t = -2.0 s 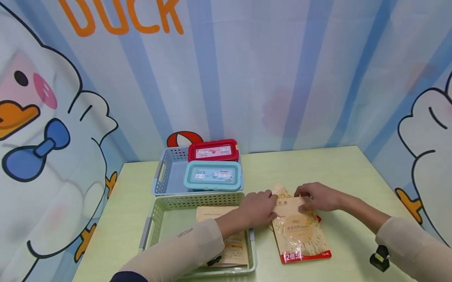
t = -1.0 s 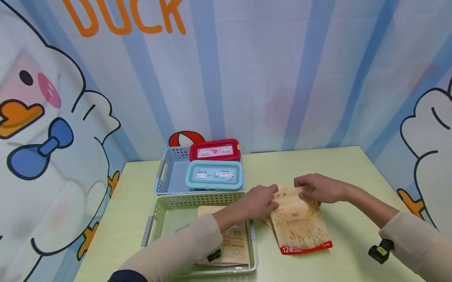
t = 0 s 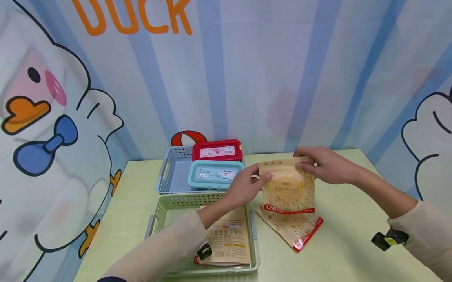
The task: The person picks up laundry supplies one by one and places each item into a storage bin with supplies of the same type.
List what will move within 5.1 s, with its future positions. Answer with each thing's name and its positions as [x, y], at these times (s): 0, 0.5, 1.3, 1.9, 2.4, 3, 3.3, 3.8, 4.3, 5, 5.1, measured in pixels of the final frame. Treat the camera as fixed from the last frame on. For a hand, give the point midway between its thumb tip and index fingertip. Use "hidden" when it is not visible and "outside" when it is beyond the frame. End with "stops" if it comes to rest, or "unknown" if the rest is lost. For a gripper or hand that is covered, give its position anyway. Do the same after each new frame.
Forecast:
beige laundry pouch with red strip: [287, 186] [281, 178] [267, 160] [259, 157] [258, 153] [254, 151] [253, 151] [246, 154] [233, 170] [226, 199] [226, 201]
left hand: [267, 173] [263, 165] [250, 153] [239, 152] [232, 147] [229, 144] [228, 145] [225, 149] [217, 161] [216, 187] [216, 188]
right hand: [290, 165] [287, 156] [284, 150] [278, 150] [277, 149] [276, 149] [274, 149] [269, 152] [257, 166] [247, 190] [247, 191]

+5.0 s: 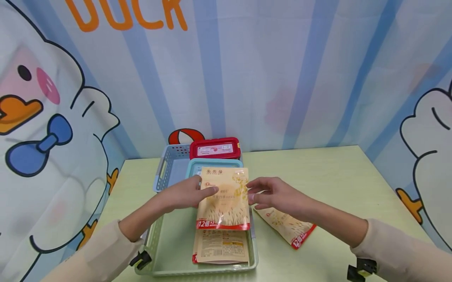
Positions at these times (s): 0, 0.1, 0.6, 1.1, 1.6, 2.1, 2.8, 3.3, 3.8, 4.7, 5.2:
beige laundry pouch with red strip: [224, 198] [224, 200] [223, 214] [221, 223] [217, 228] [219, 230] [226, 234] stops
left hand: [213, 185] [214, 187] [219, 197] [217, 207] [216, 212] [214, 213] [219, 186] [230, 172] [248, 180] [269, 192] [264, 198]
right hand: [245, 188] [245, 190] [240, 201] [235, 209] [231, 214] [232, 213] [242, 198] [250, 186] [258, 182] [276, 167] [280, 179]

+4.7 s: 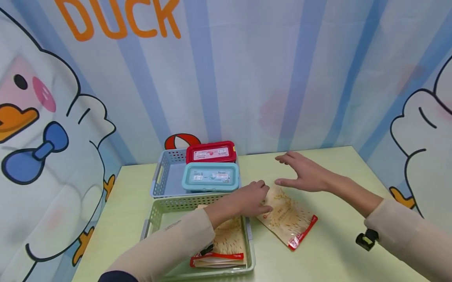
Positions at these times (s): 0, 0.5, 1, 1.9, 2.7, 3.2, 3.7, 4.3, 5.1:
beige laundry pouch with red strip: [285, 217] [285, 217] [285, 217] [280, 209] [273, 196] [273, 186] [266, 176] [263, 162] [246, 150]
left hand: [266, 194] [261, 200] [258, 205] [261, 198] [268, 184] [264, 174] [255, 163] [257, 159] [245, 151]
right hand: [271, 168] [276, 181] [280, 192] [282, 191] [290, 176] [292, 166] [291, 158] [291, 148] [282, 141]

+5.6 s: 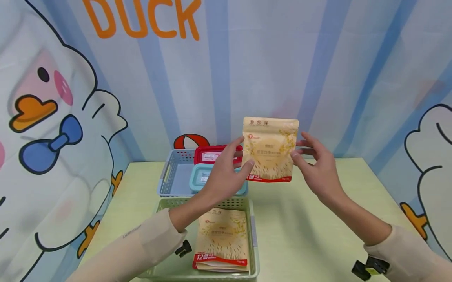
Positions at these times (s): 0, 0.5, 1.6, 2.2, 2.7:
beige laundry pouch with red strip: [269, 150] [260, 145] [230, 193] [224, 221] hidden
left hand: [247, 149] [239, 143] [221, 177] [218, 206] unknown
right hand: [290, 142] [284, 140] [252, 182] [241, 206] unknown

